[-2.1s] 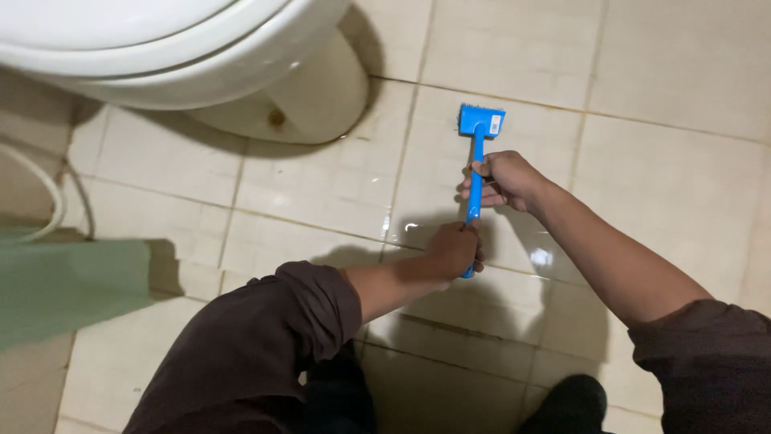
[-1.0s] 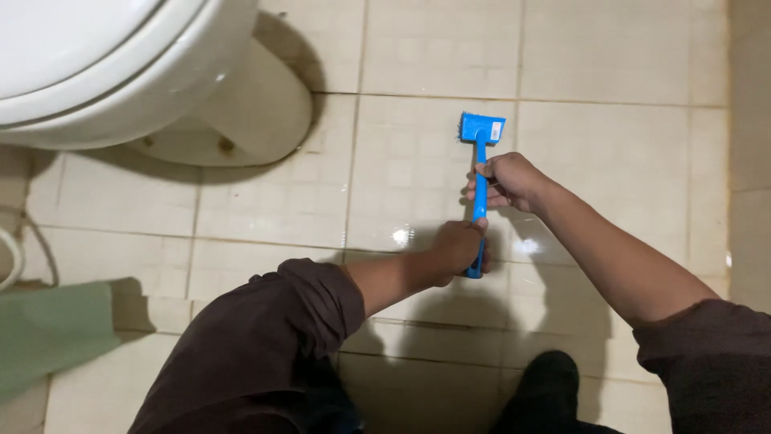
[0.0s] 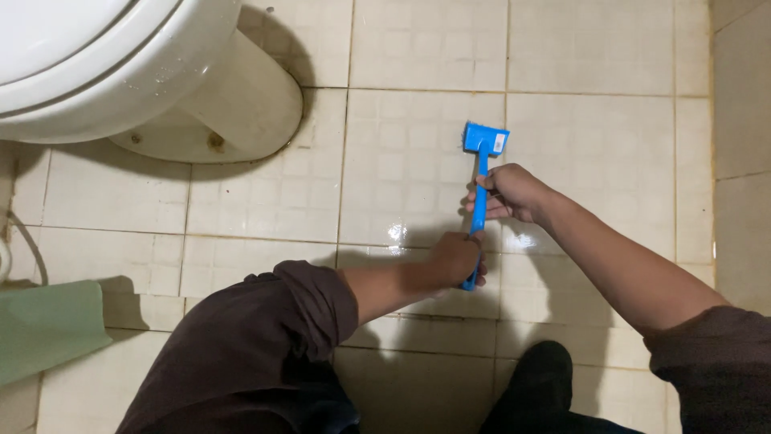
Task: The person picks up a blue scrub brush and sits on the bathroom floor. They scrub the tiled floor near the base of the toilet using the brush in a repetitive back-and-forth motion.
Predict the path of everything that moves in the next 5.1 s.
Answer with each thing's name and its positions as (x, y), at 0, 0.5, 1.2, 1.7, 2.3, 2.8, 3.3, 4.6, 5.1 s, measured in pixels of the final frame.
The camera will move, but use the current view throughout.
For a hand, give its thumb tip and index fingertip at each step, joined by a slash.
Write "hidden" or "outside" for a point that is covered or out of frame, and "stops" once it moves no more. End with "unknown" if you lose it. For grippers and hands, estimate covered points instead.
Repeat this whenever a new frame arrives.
blue scrub brush: (482, 197) (479, 174) (399, 174) (389, 191) (392, 191) (391, 175) (430, 184) (407, 185) (400, 188)
left hand: (484, 231)/(484, 258) (479, 210)/(480, 234) (408, 205)/(414, 225) (402, 218)/(408, 241) (401, 225)/(409, 242) (403, 210)/(409, 230) (439, 215)/(442, 239) (413, 217)/(420, 240) (408, 216)/(415, 241)
right hand: (481, 178)/(474, 185) (480, 154)/(471, 163) (397, 155)/(391, 164) (383, 171)/(379, 181) (385, 175)/(383, 184) (387, 160)/(384, 166) (428, 164)/(422, 172) (404, 165)/(399, 175) (397, 168)/(392, 176)

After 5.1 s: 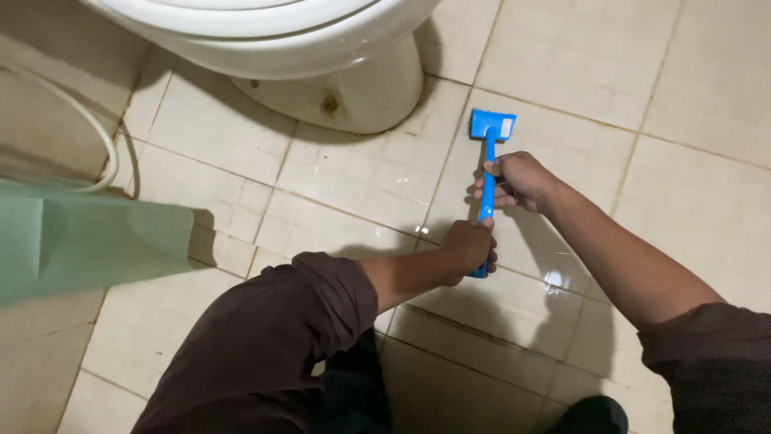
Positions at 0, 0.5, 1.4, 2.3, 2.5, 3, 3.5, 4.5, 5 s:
blue scrub brush: (489, 184) (557, 211) (539, 207) (505, 203) (530, 209) (595, 233) (583, 223) (548, 215) (566, 186)
left hand: (491, 216)/(492, 245) (552, 249)/(548, 276) (537, 247)/(532, 273) (509, 243)/(507, 267) (530, 248)/(525, 274) (586, 278)/(576, 303) (576, 264)/(566, 287) (549, 259)/(546, 284) (564, 228)/(558, 256)
right hand: (491, 161)/(482, 169) (563, 187)/(550, 195) (546, 187)/(532, 191) (510, 183)/(499, 188) (536, 186)/(526, 191) (603, 212)/(588, 215) (590, 201)/(577, 205) (551, 193)/(539, 198) (571, 165)/(557, 170)

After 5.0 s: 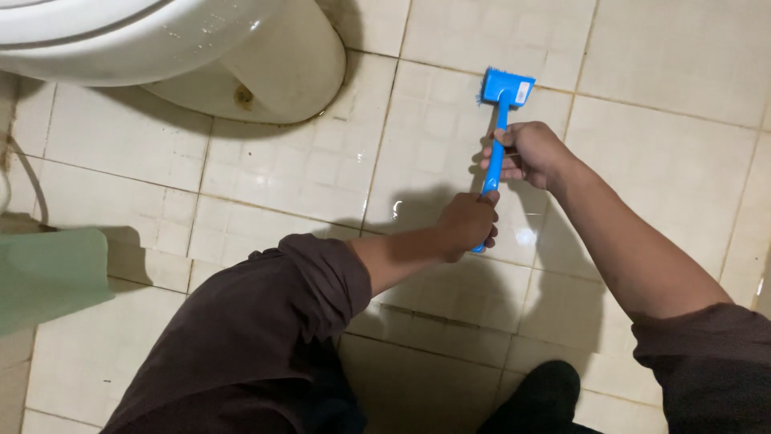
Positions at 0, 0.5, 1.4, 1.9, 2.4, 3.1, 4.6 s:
blue scrub brush: (498, 152) (486, 174) (459, 180) (465, 152) (455, 214) (447, 220) (446, 204)
left hand: (498, 191)/(496, 219) (488, 213)/(487, 237) (462, 215)/(465, 238) (465, 192)/(467, 212) (461, 248)/(461, 272) (455, 255)/(458, 277) (448, 236)/(454, 257)
right hand: (501, 131)/(490, 138) (489, 152)/(478, 157) (458, 158)/(450, 168) (467, 131)/(456, 138) (458, 190)/(448, 196) (444, 198)/(438, 207) (443, 180)/(436, 190)

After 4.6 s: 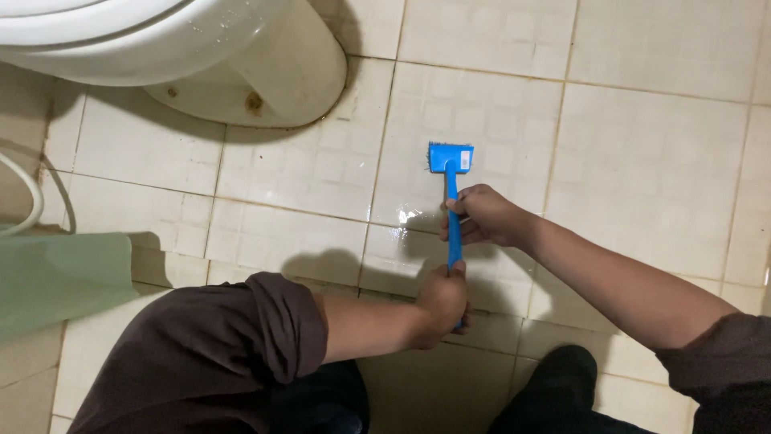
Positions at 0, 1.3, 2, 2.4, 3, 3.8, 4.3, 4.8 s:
blue scrub brush: (454, 227) (456, 193) (453, 199) (455, 177) (512, 183) (514, 187) (441, 177) (454, 194)
left hand: (459, 262)/(466, 284) (459, 233)/(466, 257) (458, 237)/(463, 261) (457, 221)/(463, 243) (507, 223)/(503, 251) (507, 227)/(503, 255) (445, 216)/(449, 242) (462, 229)/(468, 256)
right hand: (450, 200)/(443, 211) (453, 168)/(448, 182) (449, 175)/(445, 189) (454, 158)/(447, 169) (517, 159)/(505, 170) (518, 165)/(504, 173) (441, 154)/(434, 162) (450, 168)/(444, 178)

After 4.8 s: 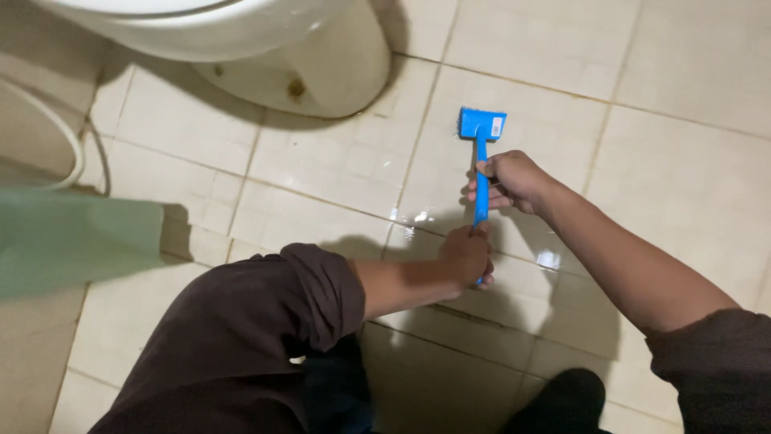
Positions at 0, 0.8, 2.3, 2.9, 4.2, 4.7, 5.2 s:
blue scrub brush: (482, 187) (569, 214) (508, 193) (519, 171) (499, 190) (497, 176) (501, 189)
left hand: (487, 222)/(490, 249) (563, 255)/(551, 282) (505, 231)/(506, 260) (514, 233)/(512, 236) (497, 246)/(492, 254) (495, 234)/(488, 241) (501, 242)/(497, 251)
right hand: (481, 162)/(472, 171) (579, 189)/(564, 194) (513, 174)/(497, 177) (526, 151)/(514, 156) (502, 170)/(489, 177) (498, 159)/(489, 166) (504, 166)/(492, 175)

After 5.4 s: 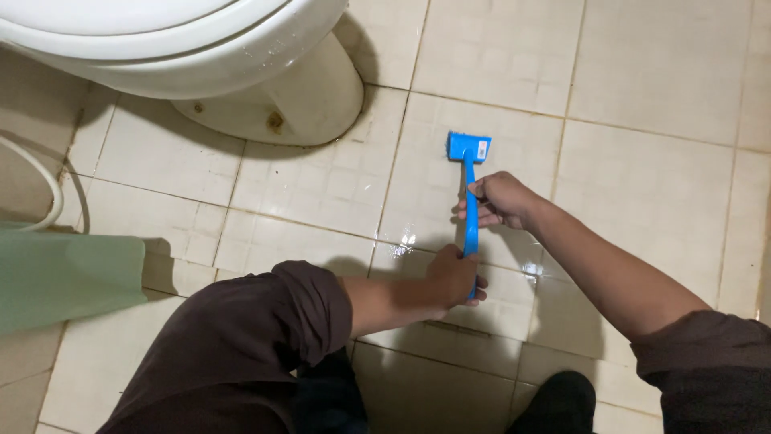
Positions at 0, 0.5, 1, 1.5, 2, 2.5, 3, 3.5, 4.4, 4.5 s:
blue scrub brush: (472, 209) (471, 208) (473, 188) (464, 186) (466, 217) (464, 216) (465, 190) (472, 184) (483, 190) (477, 189)
left hand: (475, 254)/(473, 264) (472, 255)/(475, 261) (471, 242)/(474, 246) (464, 243)/(466, 249) (465, 272)/(469, 276) (467, 268)/(469, 272) (464, 243)/(466, 249) (470, 239)/(472, 244) (474, 240)/(477, 249) (469, 237)/(471, 244)
right hand: (471, 183)/(464, 192) (471, 186)/(463, 193) (475, 171)/(466, 180) (466, 173)/(459, 181) (470, 200)/(460, 204) (467, 196)/(458, 203) (469, 173)/(462, 181) (476, 169)/(467, 176) (486, 171)/(475, 183) (479, 169)/(470, 180)

